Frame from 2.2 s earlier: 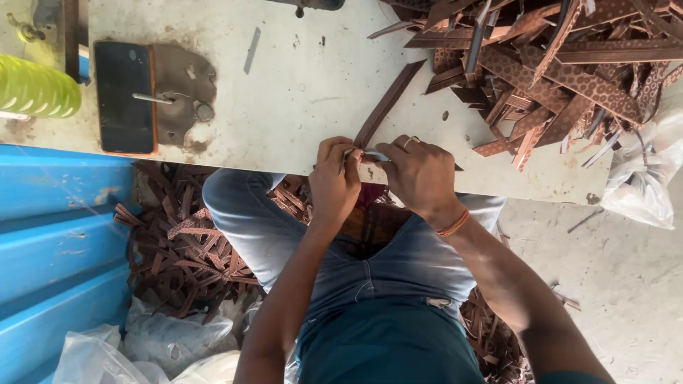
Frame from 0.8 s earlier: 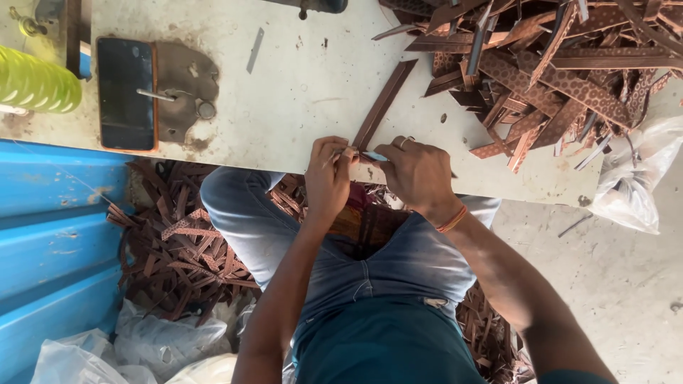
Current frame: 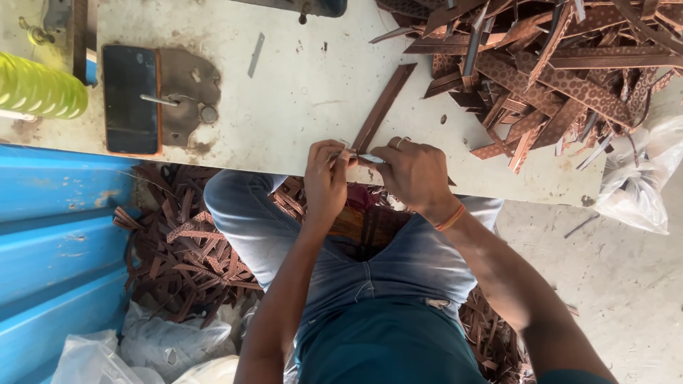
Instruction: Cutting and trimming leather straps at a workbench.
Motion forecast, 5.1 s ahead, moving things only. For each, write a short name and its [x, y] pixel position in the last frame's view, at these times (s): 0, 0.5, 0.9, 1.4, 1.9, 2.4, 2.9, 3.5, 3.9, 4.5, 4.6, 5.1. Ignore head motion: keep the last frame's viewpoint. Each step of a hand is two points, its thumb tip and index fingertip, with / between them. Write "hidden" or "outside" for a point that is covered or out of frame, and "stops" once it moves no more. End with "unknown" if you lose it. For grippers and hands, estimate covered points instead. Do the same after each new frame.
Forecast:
small metal thread snips: [376, 160] [372, 159] [372, 158] [401, 172] [381, 159] [379, 159] [378, 159] [374, 156] [385, 160] [374, 155] [378, 156] [373, 157]
left hand: [346, 150]/[348, 153] [349, 153]/[352, 153] [343, 155]/[342, 151] [362, 150]/[355, 148] [346, 150]/[345, 149] [356, 159]/[352, 154] [355, 157]/[350, 156] [351, 158]/[346, 157] [351, 157]/[344, 155] [339, 152]/[340, 154] [339, 152]/[339, 154] [349, 160]/[342, 159]
right hand: [374, 161]/[375, 155] [372, 160]/[374, 158] [370, 161]/[372, 153] [385, 172]/[399, 157] [374, 165]/[380, 149] [373, 162]/[381, 155] [374, 158]/[374, 155] [368, 158]/[376, 155] [380, 163]/[387, 154] [374, 154]/[374, 151] [375, 155]/[378, 155] [365, 159]/[375, 153]

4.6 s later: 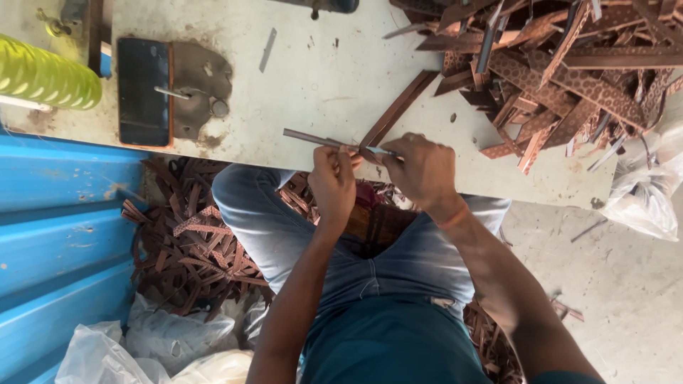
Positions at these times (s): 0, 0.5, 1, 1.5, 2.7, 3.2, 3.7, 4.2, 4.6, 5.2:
small metal thread snips: [384, 154] [379, 154] [390, 163] [385, 188] hidden [596, 200] [467, 199] [404, 227] [424, 147] [414, 165]
brown V-shaped leather strap: [372, 139] [373, 140] [371, 140] [374, 161] hidden hidden hidden hidden hidden hidden
brown V-shaped leather strap: hidden hidden hidden hidden hidden [598, 119] [435, 182] [367, 134] [368, 132] [368, 140]
left hand: [345, 149]/[345, 151] [355, 157]/[348, 157] [348, 155]/[345, 153] [341, 147]/[343, 149] [354, 197]/[352, 194] [359, 208]/[360, 205] [420, 238]/[425, 220] [356, 138]/[348, 126] [364, 147]/[359, 133] [361, 159]/[357, 146]
right hand: [381, 152]/[384, 152] [371, 156]/[381, 150] [375, 166]/[391, 142] [382, 191]/[385, 181] [548, 151]/[546, 152] [597, 188]/[598, 184] [447, 187]/[438, 178] [392, 224]/[391, 211] [419, 142]/[424, 121] [391, 175]/[411, 144]

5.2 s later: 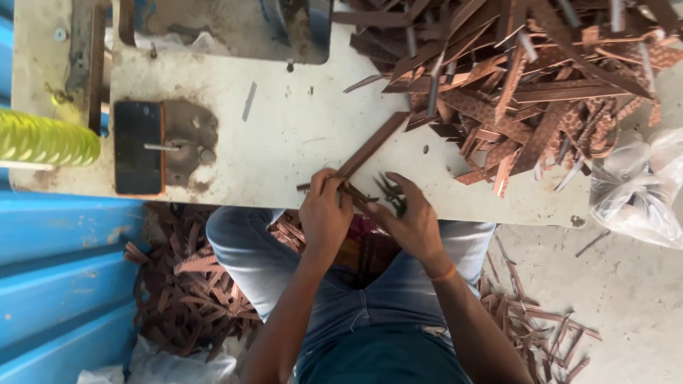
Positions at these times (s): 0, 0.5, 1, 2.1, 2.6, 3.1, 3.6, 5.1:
small metal thread snips: [392, 195] [387, 205] [382, 195] [384, 193] [382, 194] [379, 189] [391, 197] [373, 196]
brown V-shaped leather strap: [350, 174] [354, 178] [349, 183] [363, 174] [364, 175] [364, 173] [361, 176] [360, 178]
left hand: [345, 192]/[340, 181] [351, 187]/[347, 183] [354, 198]/[350, 191] [357, 185]/[356, 187] [359, 187]/[357, 189] [361, 188]/[359, 187] [359, 188]/[354, 186] [349, 189]/[347, 177]
right hand: [370, 207]/[388, 176] [372, 207]/[380, 188] [369, 193]/[380, 176] [380, 194]/[382, 185] [381, 198]/[381, 188] [383, 191]/[381, 185] [385, 199]/[388, 188] [379, 199]/[377, 195]

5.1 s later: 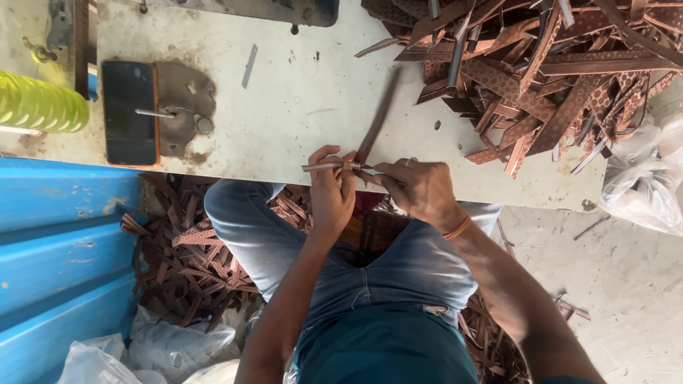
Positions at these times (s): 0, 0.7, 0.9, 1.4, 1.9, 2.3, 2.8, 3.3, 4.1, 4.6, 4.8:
left hand: [351, 165]/[350, 152] [351, 166]/[346, 155] [350, 166]/[343, 155] [354, 167]/[346, 153] [360, 163]/[352, 164] [353, 169]/[348, 167] [355, 171]/[349, 170] [351, 171]/[345, 168] [350, 167]/[343, 168] [349, 165]/[346, 171] [346, 164]/[338, 161]

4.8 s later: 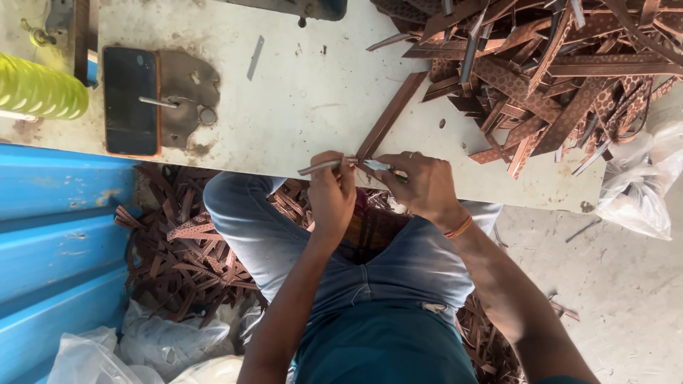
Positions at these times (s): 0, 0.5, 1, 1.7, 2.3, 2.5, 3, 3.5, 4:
small metal thread snips: [384, 167] [378, 162] [377, 165] [380, 180] [367, 163] [361, 163] [371, 174] [366, 195] hidden
brown V-shaped leather strap: [366, 151] [365, 150] [365, 151] [363, 151] [355, 145] [354, 146] [351, 149] [333, 170] hidden
left hand: [348, 162]/[340, 158] [343, 160]/[339, 157] [343, 160]/[337, 154] [338, 158]/[336, 156] [329, 158]/[328, 157] [329, 158]/[325, 153] [320, 157]/[321, 153] [351, 217]/[348, 213] [344, 196]/[343, 195]
right hand: [379, 171]/[379, 161] [373, 167]/[374, 161] [375, 170]/[374, 161] [370, 187]/[385, 165] [362, 170]/[369, 153] [356, 168]/[358, 157] [364, 178]/[375, 154] [339, 211]/[346, 182] [614, 147]/[592, 145]

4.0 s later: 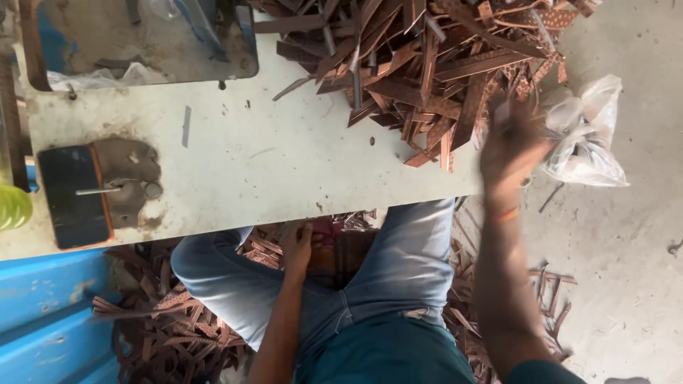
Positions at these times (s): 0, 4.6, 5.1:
right hand: [505, 121]/[488, 124] [314, 221]/[294, 188] [314, 219]/[293, 186]

